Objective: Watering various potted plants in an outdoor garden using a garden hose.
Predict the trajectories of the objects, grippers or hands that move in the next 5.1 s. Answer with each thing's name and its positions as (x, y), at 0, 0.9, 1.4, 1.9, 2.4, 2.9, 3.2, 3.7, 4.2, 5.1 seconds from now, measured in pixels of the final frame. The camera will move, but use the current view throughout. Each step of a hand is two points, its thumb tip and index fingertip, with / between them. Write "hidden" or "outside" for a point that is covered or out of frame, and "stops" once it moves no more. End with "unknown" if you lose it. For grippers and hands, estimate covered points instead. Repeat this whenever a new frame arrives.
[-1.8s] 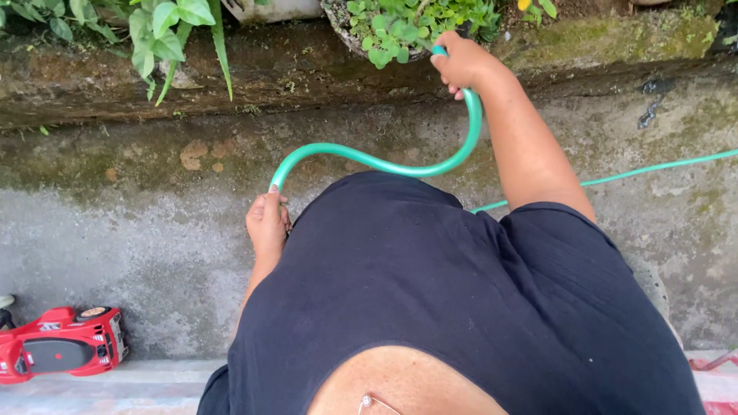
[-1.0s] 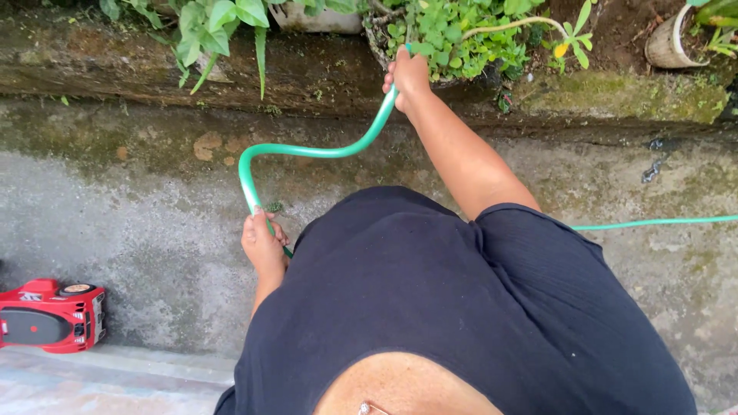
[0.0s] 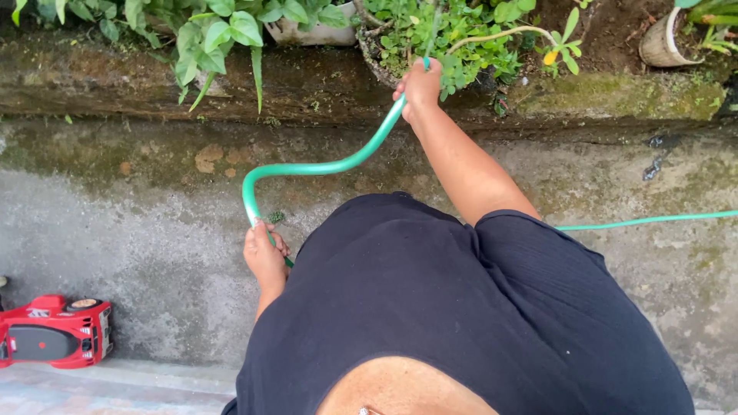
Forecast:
green garden hose: (330, 167) (335, 161) (337, 179) (352, 192) (390, 183) (393, 181) (389, 176) (399, 173) (400, 184) (397, 168)
left hand: (257, 224)/(270, 229) (259, 222)/(272, 229) (260, 220)/(272, 227) (268, 212)/(280, 221) (289, 200)/(298, 212) (290, 202)/(299, 214) (289, 202)/(298, 213) (290, 199)/(299, 211) (295, 196)/(302, 210) (297, 197)/(305, 210)
right hand: (418, 60)/(420, 60) (425, 50)/(426, 48) (424, 83)/(424, 82) (429, 109)/(430, 106) (465, 84)/(468, 79) (476, 77)/(481, 68) (466, 67)/(471, 55) (499, 73)/(507, 64) (475, 98)/(476, 88) (462, 64)/(465, 50)

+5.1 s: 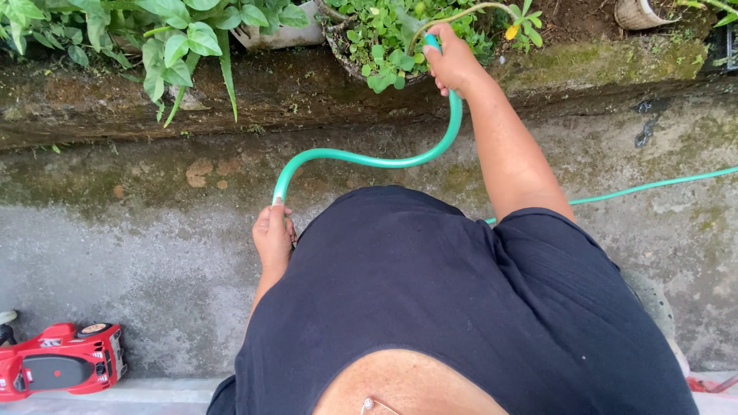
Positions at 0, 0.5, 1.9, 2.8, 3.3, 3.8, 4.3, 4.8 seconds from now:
green garden hose: (374, 161) (386, 164) (259, 211) (221, 175) (222, 158) (211, 181) (217, 197) (199, 197)
left hand: (278, 201)/(287, 214) (285, 200)/(295, 212) (183, 281)/(196, 288) (144, 227)/(155, 236) (123, 213)/(135, 222) (103, 217)/(114, 229) (103, 226)/(115, 237) (94, 229)/(107, 240)
right hand: (427, 50)/(429, 36) (452, 57)/(457, 49) (302, 78)/(307, 66) (246, 51)/(253, 38) (249, 28)/(254, 7) (273, 43)/(285, 30) (271, 64)/(286, 71) (228, 60)/(246, 78)

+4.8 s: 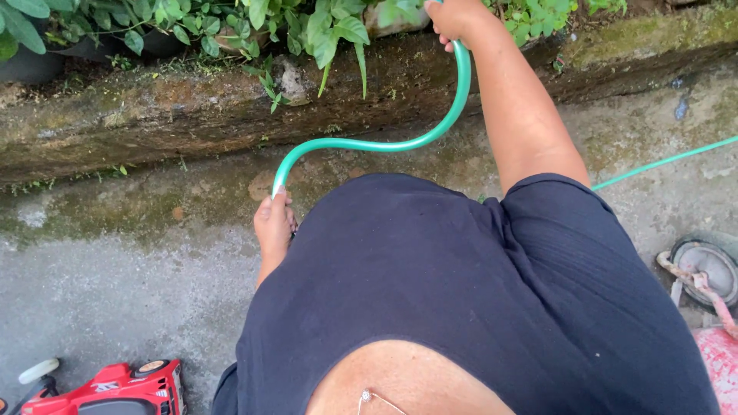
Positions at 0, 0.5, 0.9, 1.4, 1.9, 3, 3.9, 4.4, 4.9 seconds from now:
green garden hose: (385, 146) (375, 140) (385, 124) (397, 108) (394, 105) (326, 187) (273, 246) (281, 224) (292, 220)
left hand: (280, 190)/(288, 203) (274, 193)/(284, 205) (280, 189)/(288, 201) (292, 184)/(299, 196) (292, 191)/(302, 202) (248, 245)/(251, 258) (201, 302)/(203, 316) (203, 295)/(204, 307) (208, 292)/(209, 303)
right hand: (429, 4)/(435, 24) outside outside outside outside (375, 68)/(377, 62) (332, 124)/(337, 119) (334, 85)/(337, 78) (338, 74)/(342, 70)

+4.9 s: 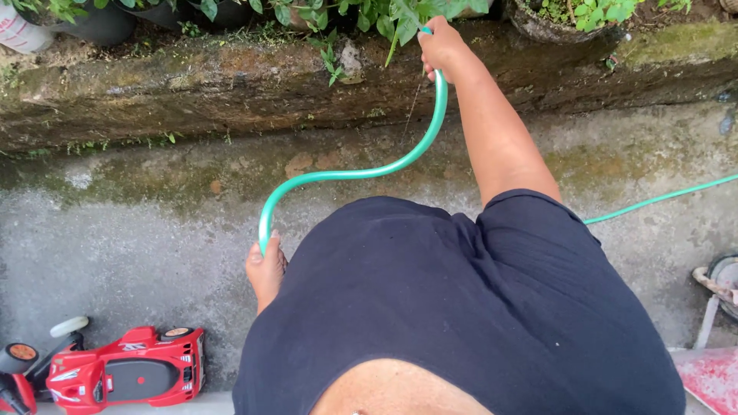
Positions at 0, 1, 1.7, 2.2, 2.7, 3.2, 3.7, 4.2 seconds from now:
left hand: (275, 235)/(274, 246) (276, 233)/(276, 245) (281, 229)/(281, 240) (286, 227)/(287, 238) (284, 222)/(284, 235) (278, 218)/(280, 229) stops
right hand: (420, 35)/(423, 32) (421, 28)/(425, 27) (418, 21)/(421, 14) (418, 17)/(421, 9) (417, 35)/(419, 31) (421, 36)/(424, 31) (421, 31)/(426, 24) (403, 35)/(407, 27)

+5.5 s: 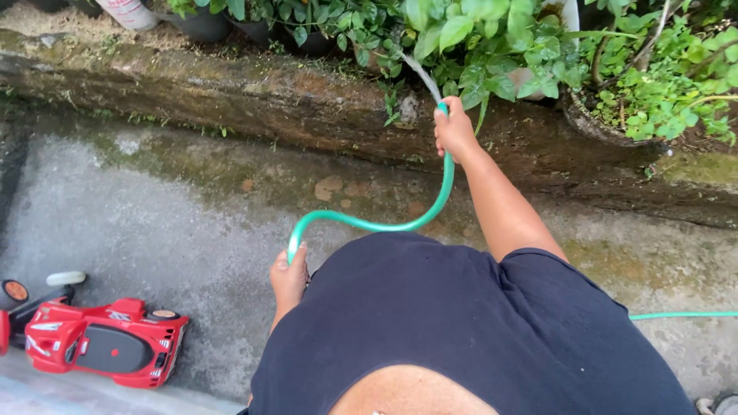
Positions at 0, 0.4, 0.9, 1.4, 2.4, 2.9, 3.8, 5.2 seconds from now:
green garden hose: (376, 227) (369, 220) (370, 217) (371, 214) (365, 213) (369, 210) (369, 213) (353, 201)
right hand: (433, 115)/(436, 107) (431, 115)/(434, 110) (429, 114)/(431, 108) (431, 114)/(435, 108) (416, 113)/(418, 109) (429, 109)/(433, 103) (427, 108)/(430, 104) (383, 92)/(384, 85)

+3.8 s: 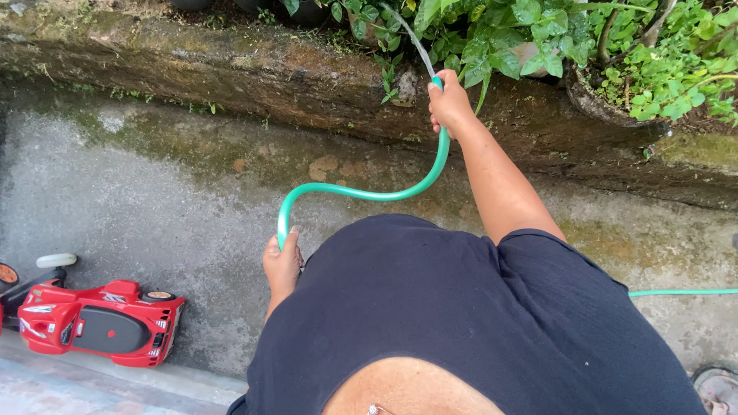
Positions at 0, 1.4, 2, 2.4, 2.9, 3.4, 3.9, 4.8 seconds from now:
green garden hose: (369, 196) (352, 184) (342, 179) (273, 164) (227, 144) (210, 99) (181, 84) (166, 95)
left hand: (294, 230)/(294, 240) (293, 237)/(293, 248) (282, 227)/(285, 236) (207, 210)/(208, 220) (166, 191)/(163, 200) (135, 133)/(132, 145) (90, 102)/(85, 114) (78, 106)/(73, 118)
right hand: (430, 86)/(433, 81) (383, 67)/(385, 60) (375, 65)/(377, 61) (323, 57)/(327, 54) (286, 37)/(293, 35) (280, 7)/(286, 8) (268, 3)/(273, 5) (258, 20)/(265, 20)

